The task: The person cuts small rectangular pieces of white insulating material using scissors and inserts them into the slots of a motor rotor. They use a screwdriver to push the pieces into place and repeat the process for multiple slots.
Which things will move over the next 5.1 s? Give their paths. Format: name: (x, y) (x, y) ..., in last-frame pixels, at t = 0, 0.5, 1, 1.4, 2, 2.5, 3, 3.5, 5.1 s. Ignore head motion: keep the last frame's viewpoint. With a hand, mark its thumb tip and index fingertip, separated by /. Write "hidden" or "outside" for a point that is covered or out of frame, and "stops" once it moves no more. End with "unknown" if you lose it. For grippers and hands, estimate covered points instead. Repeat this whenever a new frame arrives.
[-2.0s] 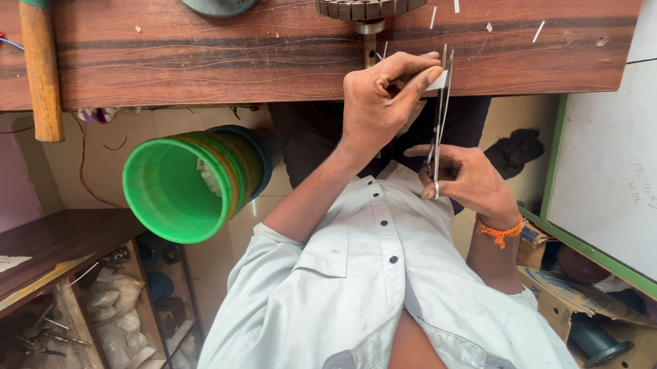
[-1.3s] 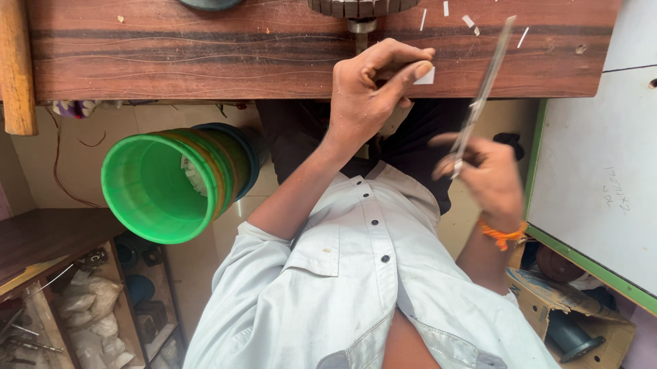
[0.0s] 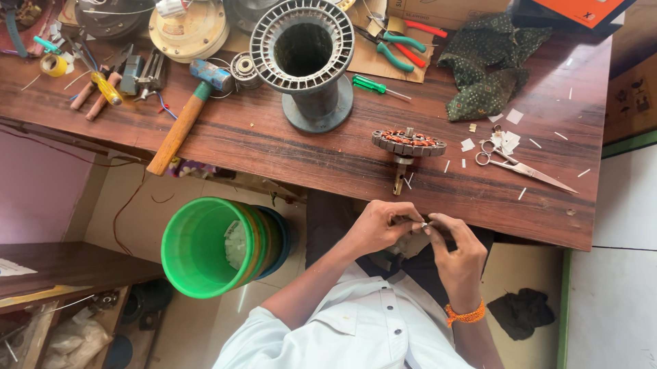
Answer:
small white insulation piece: (425, 224) (429, 233) (438, 225) (446, 224) (465, 224) (446, 229) (443, 222) (455, 226) (478, 234)
left hand: (417, 226)/(420, 221) (425, 232)/(426, 234) (432, 226)/(431, 222) (441, 222)/(442, 217) (456, 226)/(460, 217) (442, 226)/(444, 225) (438, 221)/(436, 216) (455, 230)/(447, 226) unknown
right hand: (430, 229)/(436, 215) (430, 237)/(434, 234) (442, 227)/(444, 217) (450, 217)/(447, 215) (469, 222)/(471, 214) (445, 230)/(453, 230) (445, 223)/(449, 215) (460, 222)/(459, 221) (484, 238)/(482, 233)

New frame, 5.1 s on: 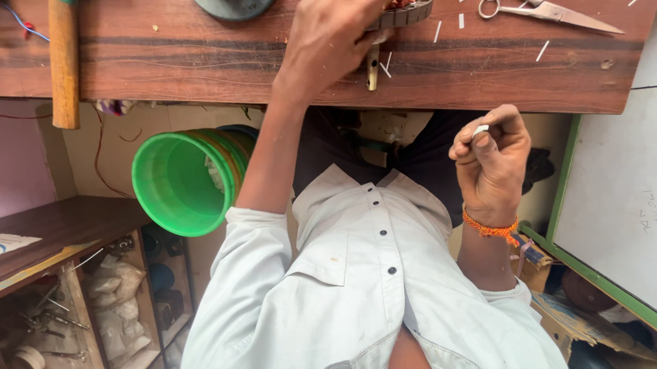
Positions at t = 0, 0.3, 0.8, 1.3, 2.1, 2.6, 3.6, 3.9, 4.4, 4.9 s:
small white insulation piece: (480, 130) (486, 98) outside outside (440, 10) (422, 24) (438, 24) hidden hidden hidden
motor rotor with copper windings: hidden outside (406, 7) (431, 14) (435, 13) (437, 16) (441, 21) (448, 22) (447, 14) (441, 4)
right hand: (488, 135)/(486, 127) (485, 87)/(496, 89) outside outside (447, 5)/outside (438, 21)/(436, 16) (447, 26)/(445, 26) (444, 28)/(437, 23) (442, 31)/(438, 28) (426, 20)/outside

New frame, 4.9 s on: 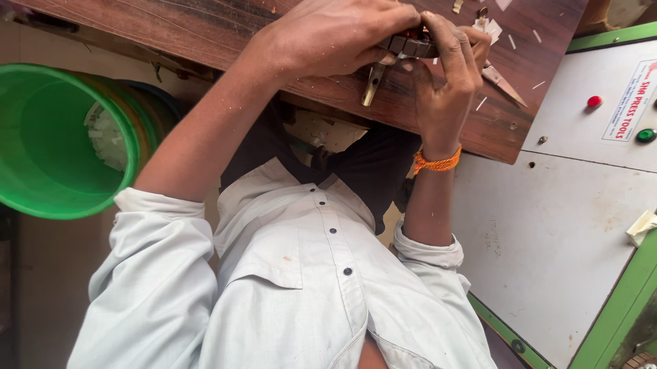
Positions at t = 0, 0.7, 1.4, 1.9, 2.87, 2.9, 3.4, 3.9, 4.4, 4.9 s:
motor rotor with copper windings: (406, 45) (410, 52) (399, 51) (393, 50) (388, 46) (389, 45) (399, 42) (403, 46) (398, 56) (395, 50)
left hand: (389, 61)/(412, 19) (401, 64)/(399, 36) (392, 76)/(394, 40) (391, 86)/(392, 39) (384, 72)/(379, 40) (384, 74)/(381, 41) (374, 63)/(393, 36) (383, 88)/(399, 44) (384, 94)/(396, 52) (411, 89)/(389, 57)
right hand: (396, 57)/(429, 14) (409, 56)/(424, 40) (399, 66)/(421, 49) (398, 65)/(413, 51) (395, 63)/(412, 53) (395, 64)/(413, 52) outside unknown

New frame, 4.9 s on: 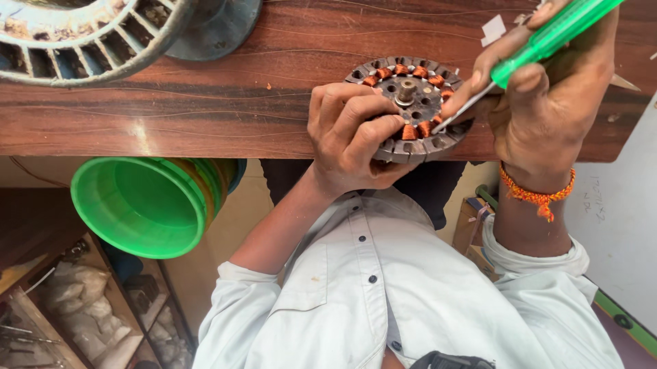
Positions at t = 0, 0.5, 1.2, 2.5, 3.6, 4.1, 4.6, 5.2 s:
motor rotor with copper windings: (409, 108) (418, 103) (431, 74) (400, 44) (425, 127) (446, 141) stops
green-handled screwdriver: (518, 64) (516, 53) (545, 30) (460, 213) (441, 178) (447, 188) (448, 167) (446, 168)
left hand: (434, 143)/(401, 125) (439, 143)/(408, 120) (418, 110)/(408, 88) (405, 81)/(370, 22) (415, 141)/(419, 117) (427, 152)/(454, 135) (422, 155)/(456, 135) (425, 161)/(455, 138)
right hand: (530, 81)/(530, 37) (539, 54)/(531, 9) outside (479, 207)/(464, 190) (450, 171)/(440, 136) (455, 170)/(446, 135) (450, 175)/(443, 146) (451, 174)/(442, 148)

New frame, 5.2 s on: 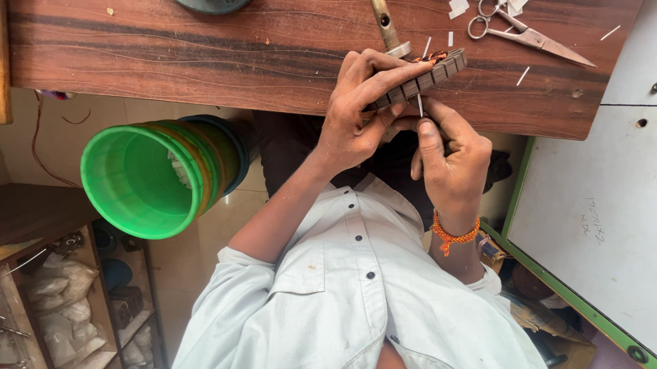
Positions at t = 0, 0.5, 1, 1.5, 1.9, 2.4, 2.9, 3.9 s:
motor rotor with copper windings: (416, 80) (430, 93) (419, 86) (425, 94) (423, 96) (421, 94) (419, 86) (426, 49)
green-handled screwdriver: (422, 117) (431, 154) (420, 122) (422, 162) (418, 158) (416, 152) (407, 145) (486, 161)
left hand: (401, 108)/(423, 67) (401, 120)/(440, 88) (394, 112)/(428, 76) (400, 119)/(434, 87) (398, 125)/(414, 59) (400, 122)/(413, 70) (401, 106)/(413, 75) (414, 65)/(427, 20)
right hand: (425, 120)/(418, 99) (437, 120)/(425, 120) (426, 127)/(417, 105) (429, 125)/(418, 117) (428, 136)/(416, 125) (426, 136)/(413, 119) (418, 130)/(402, 113) (524, 138)/(510, 116)

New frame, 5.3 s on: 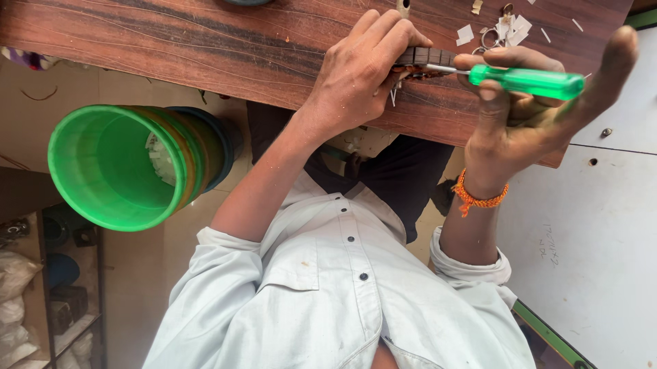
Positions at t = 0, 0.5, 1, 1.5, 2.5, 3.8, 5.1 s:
motor rotor with copper windings: (416, 62) (428, 61) (438, 62) (432, 66) (440, 59) (413, 71) (401, 69)
green-handled screwdriver: (498, 78) (510, 86) (519, 88) (492, 73) (502, 108) hidden (510, 78)
left hand: (401, 67)/(419, 41) (403, 66)/(428, 41) (412, 61)/(436, 35) (427, 80)/(444, 43) (431, 68)/(438, 39) (410, 95)/(414, 51) (399, 94)/(403, 53)
right hand: (491, 80)/(621, 72) (503, 89)/(631, 74) (515, 89)/(644, 75) (478, 70)/(540, 39) (492, 105)/(545, 85) (498, 3)/(515, 6) (495, 91)/(534, 48)

